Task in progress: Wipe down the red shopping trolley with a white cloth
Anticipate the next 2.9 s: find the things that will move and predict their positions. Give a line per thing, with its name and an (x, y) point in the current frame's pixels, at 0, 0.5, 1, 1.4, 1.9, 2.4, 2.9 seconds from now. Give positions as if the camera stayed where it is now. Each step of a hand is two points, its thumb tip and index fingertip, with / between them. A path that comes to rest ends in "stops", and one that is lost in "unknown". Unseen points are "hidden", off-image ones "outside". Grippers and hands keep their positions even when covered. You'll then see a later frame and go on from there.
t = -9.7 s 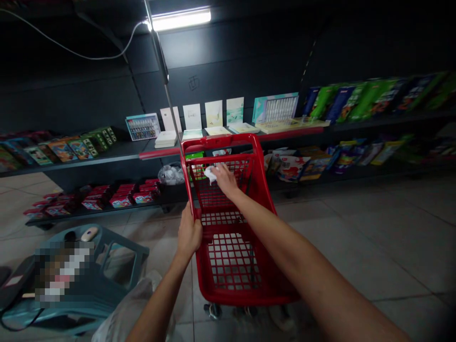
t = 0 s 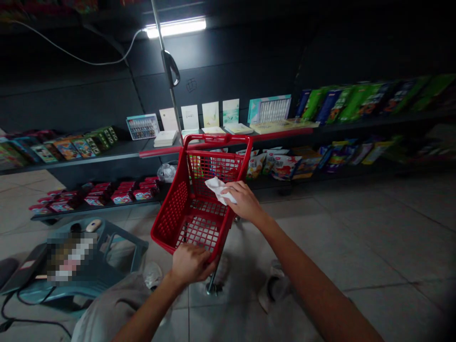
red shopping trolley: (203, 207) (218, 203) (235, 197) (240, 191) (233, 192) (232, 189) (233, 188)
white cloth: (219, 190) (253, 169) (259, 177) (211, 208) (279, 178) (244, 205) (224, 219)
left hand: (214, 259)/(204, 263) (204, 248)/(197, 256) (206, 230)/(208, 230) (206, 227)/(203, 231) (204, 213)/(199, 226) stops
right hand: (225, 198)/(222, 194) (257, 177)/(253, 171) (260, 186)/(258, 181) (221, 219)/(215, 212) (272, 184)/(278, 179) (243, 205)/(248, 204) (223, 217)/(226, 213)

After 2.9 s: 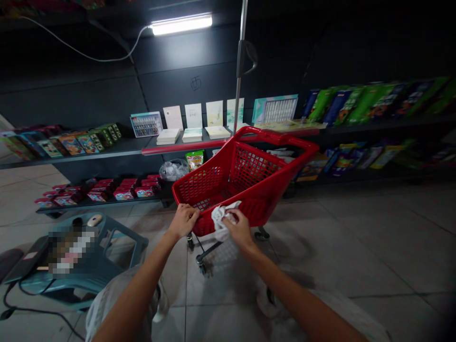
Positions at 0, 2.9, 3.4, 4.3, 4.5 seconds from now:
red shopping trolley: (234, 187) (229, 187) (229, 186) (220, 191) (218, 192)
white cloth: (223, 219) (288, 186) (291, 184) (298, 181) (292, 172)
left hand: (200, 210)/(196, 223) (195, 204)/(192, 214) (194, 205)/(190, 214) (174, 204)/(176, 209) (171, 204)/(173, 208)
right hand: (223, 217)/(226, 213) (292, 186)/(297, 181) unknown

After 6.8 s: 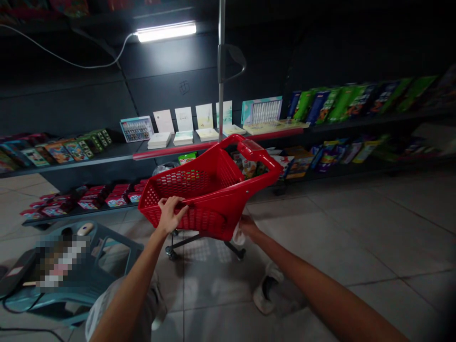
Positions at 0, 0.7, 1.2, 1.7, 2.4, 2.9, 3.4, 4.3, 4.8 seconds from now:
red shopping trolley: (205, 195) (207, 195) (208, 191) (200, 196) (196, 193) (191, 193) (189, 185) (176, 205) (178, 207)
white cloth: hidden (254, 214) (240, 218) (225, 198) (206, 173) (227, 156) (167, 207) (254, 129) (246, 97)
left hand: (187, 207)/(185, 203) (188, 206)/(192, 193) (218, 206)/(215, 191) (193, 198)/(199, 201) (172, 195)/(180, 198) (170, 205)/(178, 201) (165, 213)/(161, 203) (125, 225)/(124, 225) (118, 213)/(123, 210)

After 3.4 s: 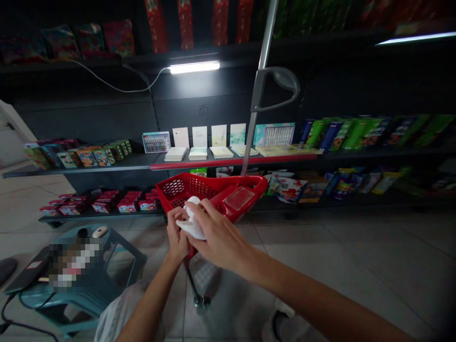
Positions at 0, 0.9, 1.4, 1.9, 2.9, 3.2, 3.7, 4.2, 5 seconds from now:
red shopping trolley: (210, 199) (197, 217) (198, 219) (202, 217) (192, 219) (199, 214) (201, 214) (202, 210) (203, 210)
white cloth: (192, 219) (273, 154) (269, 129) (280, 150) (219, 217) (201, 222) (214, 213) (242, 204) (210, 206)
left hand: (187, 224)/(183, 213) (151, 230)/(150, 230) (145, 219)/(149, 216) (218, 255)/(224, 235) (153, 216)/(160, 216) (162, 239)/(167, 232) (188, 225)/(183, 211) (180, 215)/(182, 207) (183, 211)/(180, 203)
right hand: (192, 234)/(185, 216) (276, 154)/(274, 154) (269, 123)/(267, 127) (284, 148)/(276, 144) (222, 220)/(216, 212) (203, 231)/(195, 223) (216, 217)/(211, 210) (244, 206)/(245, 200) (212, 219)/(206, 202)

